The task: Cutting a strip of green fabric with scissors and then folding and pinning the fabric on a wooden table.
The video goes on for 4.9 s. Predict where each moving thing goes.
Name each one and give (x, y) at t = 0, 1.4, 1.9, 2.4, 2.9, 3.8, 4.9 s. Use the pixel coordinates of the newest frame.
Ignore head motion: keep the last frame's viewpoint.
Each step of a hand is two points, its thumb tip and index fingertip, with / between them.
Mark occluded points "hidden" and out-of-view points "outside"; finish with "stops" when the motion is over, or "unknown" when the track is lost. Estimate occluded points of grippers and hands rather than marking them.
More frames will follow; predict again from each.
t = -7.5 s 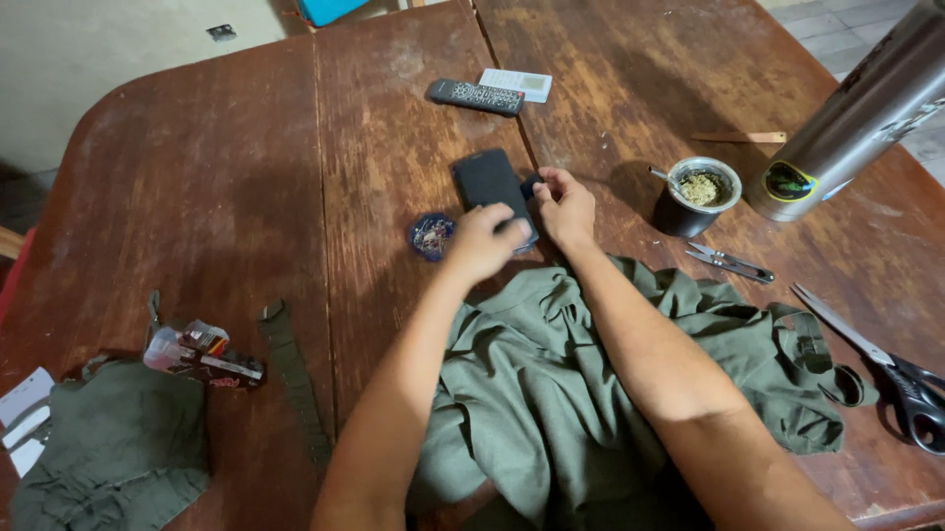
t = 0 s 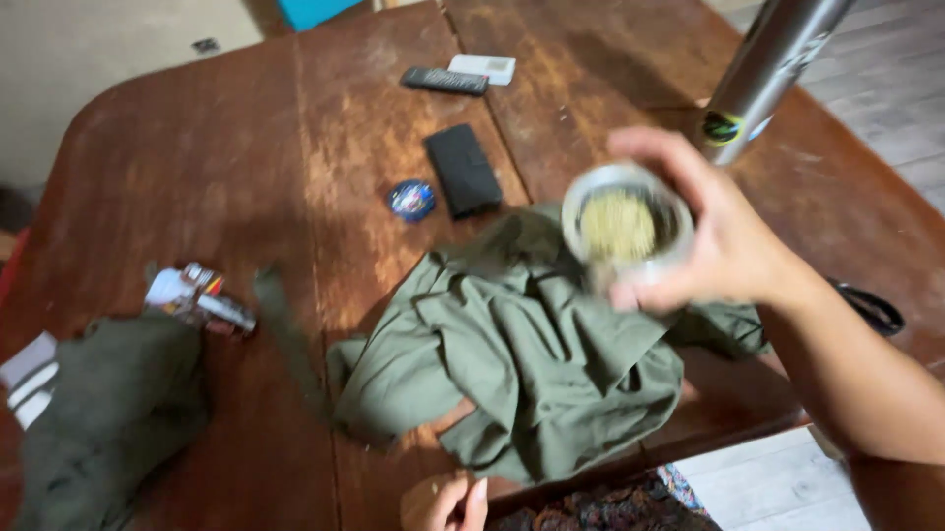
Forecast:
black mate cup with metal straw: (626, 230) outside outside outside outside outside (626, 126)
right hand: (629, 297)/(616, 146) outside outside outside/(481, 472) outside/(471, 530) outside (604, 143)/(658, 67)

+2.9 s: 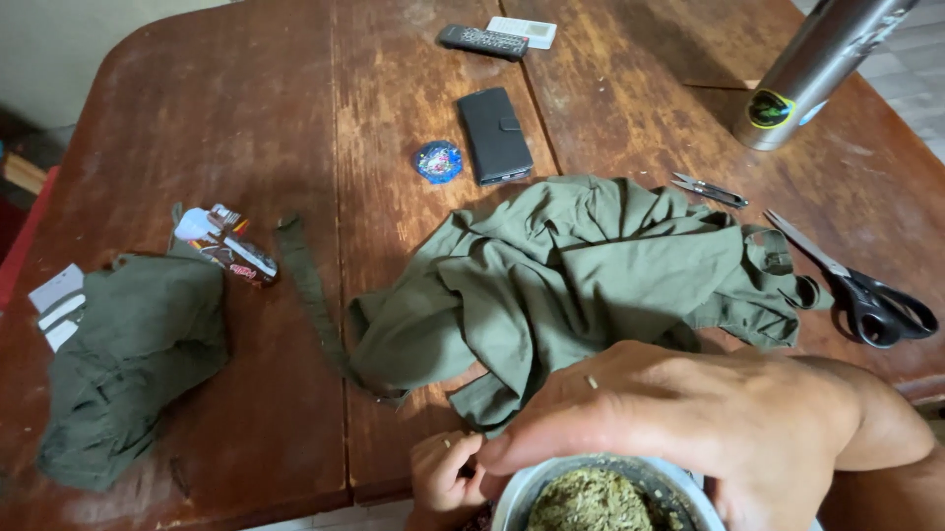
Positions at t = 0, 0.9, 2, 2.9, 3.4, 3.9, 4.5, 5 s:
black mate cup with metal straw: (605, 500) (626, 515) (669, 102) (673, 121) stops
small thread snips: (712, 190) (712, 190) (712, 190) hidden hidden hidden (447, 502) outside
left hand: (483, 454)/(485, 443) (490, 443)/(486, 446) (490, 437)/(482, 431) (490, 442)/(477, 456) (487, 440)/(470, 466) (483, 423)/(467, 408) (377, 371)/(359, 376) (319, 401)/(315, 415)
right hand: outside/(504, 458) outside/(524, 498) (645, 118)/(711, 41) (695, 200)/(708, 195) (746, 156)/(751, 157) (720, 336)/(724, 324) (561, 475)/(558, 429) (560, 471)/(557, 429)

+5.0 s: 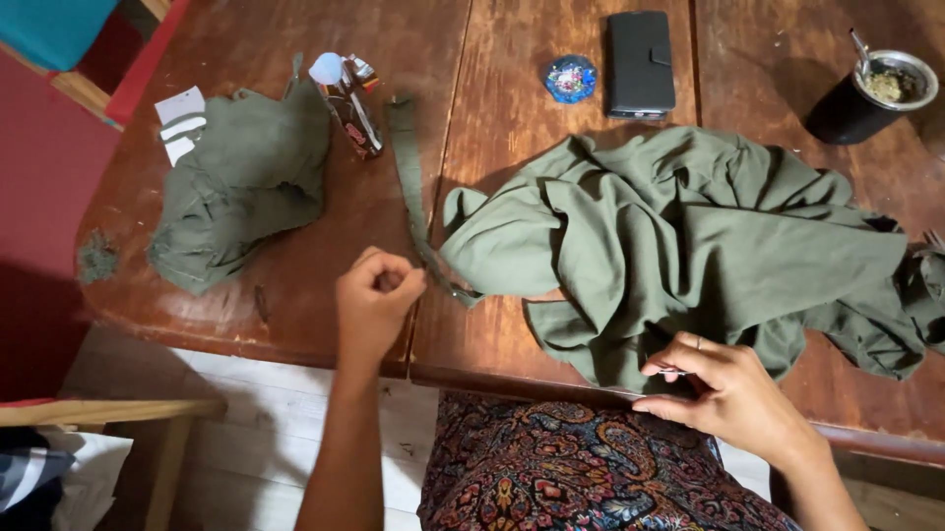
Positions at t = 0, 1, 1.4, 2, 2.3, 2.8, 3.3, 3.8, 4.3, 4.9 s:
small thread snips: (660, 379) (648, 384) (643, 386) (645, 383) (643, 378) (837, 300) (811, 302) (783, 337) (806, 315) (838, 283)
large green fabric garment: (679, 251) (679, 251) (674, 251) (676, 252) (675, 253) (668, 244) (669, 250) (687, 254) (715, 241) (673, 250)
left hand: (419, 276)/(415, 286) (439, 283)/(435, 270) (466, 248)/(460, 243) (396, 384)/(365, 394) (418, 322)/(430, 285) (427, 292)/(435, 283) (598, 327)/(588, 294) (614, 316)/(608, 334) (585, 162)/(581, 174) (582, 253)/(549, 217)
right hand: (638, 414)/(646, 375) (622, 415)/(637, 382) (616, 414)/(631, 386) (619, 415)/(634, 386) (623, 411)/(627, 361) (803, 291)/(799, 279) (776, 295)/(781, 294) (741, 342)/(757, 311) (928, 288)/(936, 276) (783, 321)/(799, 269)

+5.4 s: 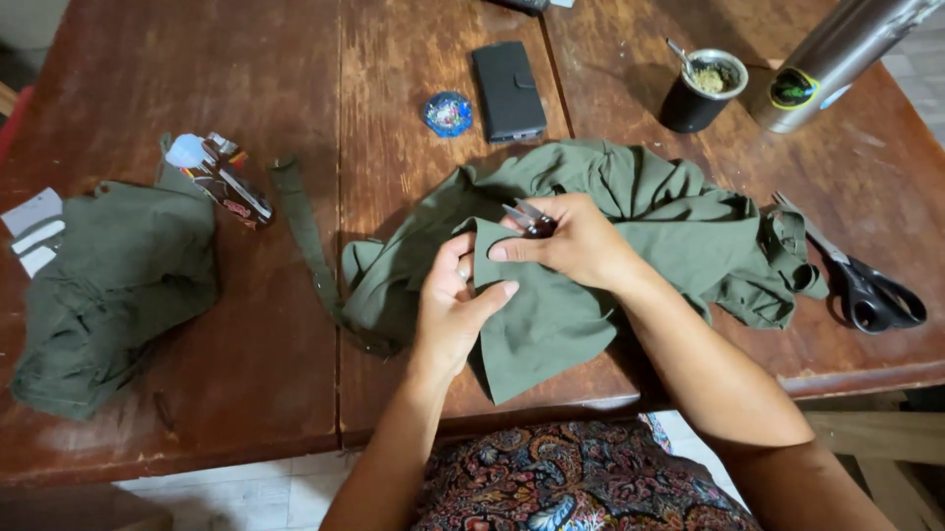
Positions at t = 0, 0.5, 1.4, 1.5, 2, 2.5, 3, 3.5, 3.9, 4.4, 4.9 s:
small thread snips: (532, 220) (558, 201) (533, 288) (532, 289) stops
large green fabric garment: (569, 280) (555, 264) (563, 251) stops
left hand: (514, 287)/(486, 232) (512, 299)/(508, 281) (504, 291)/(505, 280) (507, 289)/(506, 276) (506, 289)/(497, 274) stops
right hand: (494, 255)/(516, 245) (550, 220)/(551, 203) (527, 298)/(536, 308) (526, 299)/(536, 308) (526, 299)/(538, 307) (526, 298)/(536, 305) stops

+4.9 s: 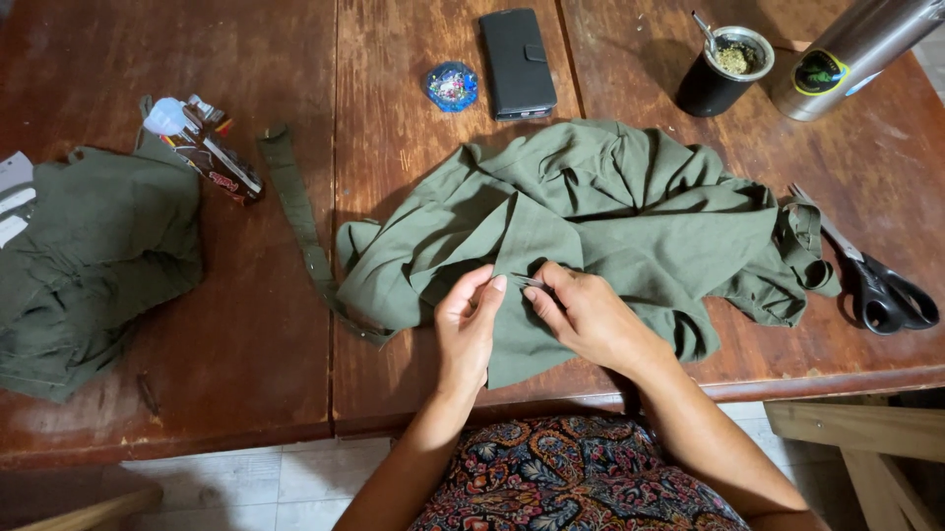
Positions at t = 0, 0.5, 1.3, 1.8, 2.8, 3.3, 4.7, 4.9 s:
small thread snips: (530, 280) (530, 283) (533, 279) (536, 276) (577, 219) (590, 213) (535, 277) (535, 277)
left hand: (505, 279)/(495, 263) (511, 282)/(508, 275) (515, 281)/(515, 278) (513, 278)/(514, 275) (528, 318)/(524, 276) (533, 301)/(521, 267) (514, 273)/(509, 272) (514, 273)/(512, 272)
right hand: (529, 292)/(538, 295) (528, 291)/(536, 295) (529, 288)/(535, 297) (529, 284)/(534, 301) (545, 242)/(560, 218) (565, 233)/(574, 216) (530, 285)/(534, 289) (529, 284)/(534, 289)

